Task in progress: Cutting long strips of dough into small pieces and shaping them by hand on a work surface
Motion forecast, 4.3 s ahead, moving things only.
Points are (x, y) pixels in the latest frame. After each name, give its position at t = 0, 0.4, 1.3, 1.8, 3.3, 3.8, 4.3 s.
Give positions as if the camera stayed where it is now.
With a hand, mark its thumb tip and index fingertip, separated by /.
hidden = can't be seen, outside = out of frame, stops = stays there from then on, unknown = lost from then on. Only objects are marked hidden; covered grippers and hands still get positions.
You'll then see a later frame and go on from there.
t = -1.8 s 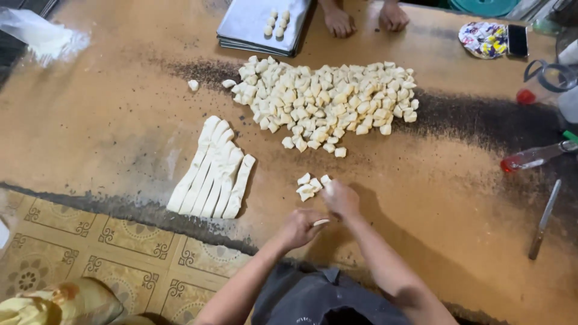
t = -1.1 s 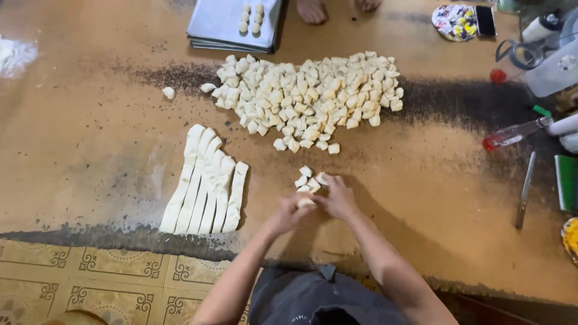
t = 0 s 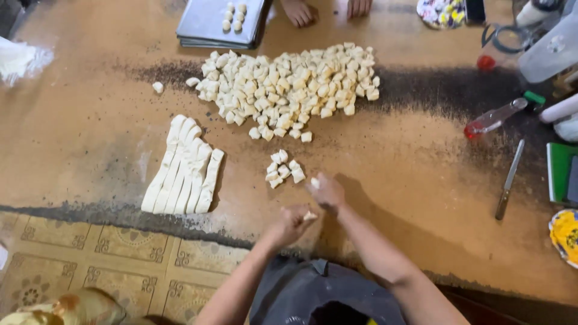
long dough strip: (210, 181) (210, 181) (210, 181) (210, 181) (259, 176) (252, 195) (260, 192)
short dough strip: (309, 216) (287, 187) hidden hidden hidden hidden hidden
handful of dough pieces: (283, 169) (283, 169) (254, 119) hidden hidden hidden hidden
left hand: (309, 216)/(308, 218) (285, 197)/(286, 194) (245, 131)/(240, 113) (222, 190)/(221, 179) (272, 184)/(277, 171) (264, 198)/(275, 165) (282, 198)/(281, 198)
right hand: (299, 195)/(307, 184) (280, 188)/(280, 182) (271, 139)/(288, 111) (210, 150)/(220, 150) (255, 178)/(257, 165) (268, 192)/(272, 182) (281, 191)/(300, 169)

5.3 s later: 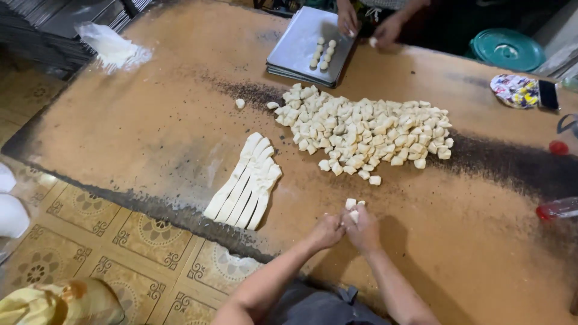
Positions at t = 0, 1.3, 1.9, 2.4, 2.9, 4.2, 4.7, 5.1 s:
handful of dough pieces: (353, 207) (353, 207) (353, 207) (353, 207) (353, 207) (342, 209) (324, 155) hidden
left hand: (345, 224)/(343, 227) (346, 244)/(339, 253) (346, 233)/(340, 242) (337, 217)/(348, 211) (336, 223)/(352, 203) (335, 228)/(333, 205) (307, 175)/(308, 176) (281, 205)/(276, 188)
right hand: (343, 214)/(350, 211) (343, 216)/(353, 222) (346, 210)/(355, 218) (330, 212)/(338, 206) (340, 218)/(342, 212) (341, 231)/(355, 199) (295, 179)/(298, 167) (268, 182)/(278, 172)

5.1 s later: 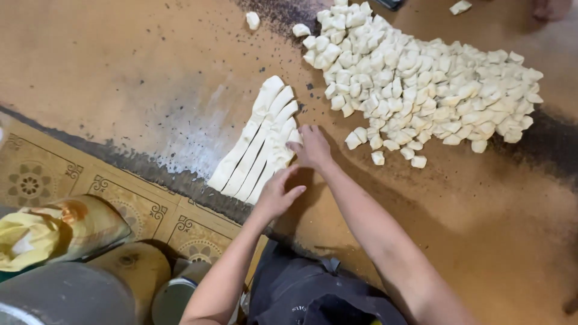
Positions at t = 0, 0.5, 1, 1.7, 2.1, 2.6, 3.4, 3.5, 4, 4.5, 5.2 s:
long dough strip: (284, 159) (349, 221) (443, 267) (356, 223) (361, 243) (344, 227) (336, 213) (335, 216) (334, 216) (325, 204) (329, 208)
left hand: (305, 189)/(299, 165) (293, 197)/(294, 178) (344, 228)/(346, 225) (402, 228)/(394, 220) (416, 253)/(426, 227) (388, 239)/(379, 237) (379, 211)/(375, 219) (382, 240)/(377, 242) (376, 226)/(369, 227) (355, 202)/(364, 198) (354, 211)/(362, 203)
right hand: (287, 146)/(299, 133) (390, 257)/(405, 262) (524, 280)/(561, 280) (410, 224)/(405, 210) (412, 252)/(415, 241) (392, 239)/(395, 236) (378, 204)/(385, 204) (382, 199)/(392, 202) (377, 217)/(379, 209) (367, 211)/(367, 206) (367, 208)/(375, 204)

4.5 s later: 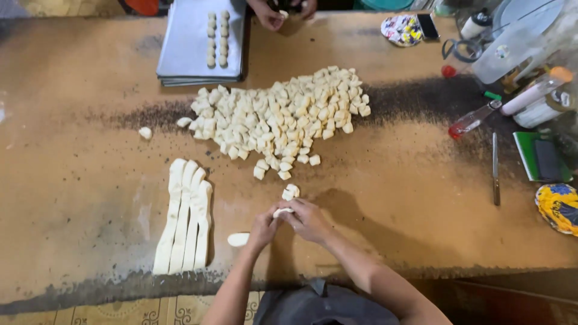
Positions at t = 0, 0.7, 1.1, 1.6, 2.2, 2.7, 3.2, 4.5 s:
long dough strip: (257, 230) (268, 234) (306, 221) (295, 224) (301, 206) (303, 219) (310, 220) (300, 211)
left hand: (283, 216)/(288, 209) (292, 225)/(295, 215) (298, 233)/(304, 192) (293, 225)/(300, 196) (293, 225)/(297, 193) (315, 224)/(317, 219) (323, 227)/(329, 223) (311, 222)/(309, 218)
right hand: (281, 213)/(280, 210) (287, 213)/(292, 207) (299, 232)/(305, 223) (303, 216)/(308, 196) (304, 214)/(307, 195) (330, 213)/(318, 190) (312, 200)/(322, 199) (309, 213)/(317, 190)

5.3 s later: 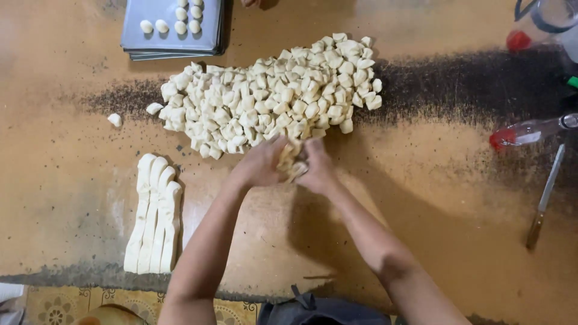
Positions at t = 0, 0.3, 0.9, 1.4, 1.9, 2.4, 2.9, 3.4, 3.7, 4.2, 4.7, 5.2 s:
long dough strip: (171, 227) (171, 227) (171, 227) (164, 228) (258, 260) (231, 308) (197, 285) (203, 291) (216, 281) (213, 278) (208, 267) (217, 269)
handful of dough pieces: (292, 159) (336, 53) hidden hidden hidden hidden hidden hidden hidden hidden hidden hidden
left hand: (284, 180)/(289, 151) (314, 148)/(297, 94) (227, 268)/(235, 250) (187, 264)/(173, 236) (200, 267)/(201, 258) (283, 306)/(286, 295) (249, 269)/(244, 255) (231, 278)/(230, 262) (254, 261)/(258, 256) (253, 255)/(252, 257) (243, 256)/(250, 220) (239, 259)/(243, 233)
right hand: (290, 177)/(299, 154) (329, 100)/(376, 57) (237, 245)/(240, 242) (186, 235)/(182, 231) (311, 247)/(316, 238) (248, 302)/(256, 303) (220, 272)/(227, 260) (243, 265)/(250, 237) (234, 266)/(244, 254) (242, 259)/(243, 255) (236, 259)/(240, 251) (248, 258)/(255, 230)

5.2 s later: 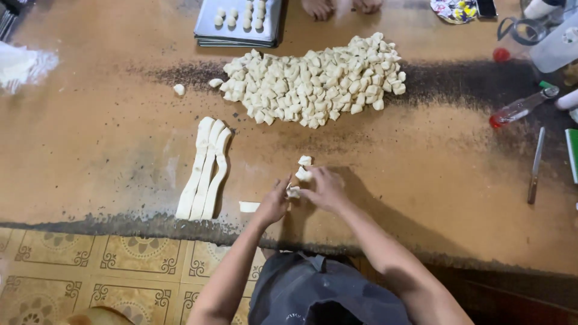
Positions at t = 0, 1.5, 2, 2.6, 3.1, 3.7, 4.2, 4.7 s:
long dough strip: (267, 205) (274, 184) (291, 183) (294, 192) (293, 181) (293, 179) (291, 175) (301, 180)
left hand: (284, 201)/(291, 176) (278, 187)/(282, 179) (290, 188)/(293, 160) (304, 202)/(303, 207) (303, 197)/(306, 192) (292, 190)/(298, 182) (289, 179)/(300, 157) (301, 200)/(313, 159)
right hand: (298, 193)/(304, 171) (268, 188)/(270, 177) (289, 185)/(287, 179) (301, 174)/(315, 176) (288, 182)/(296, 180) (288, 178)/(297, 174) (286, 174)/(290, 168) (299, 194)/(306, 184)

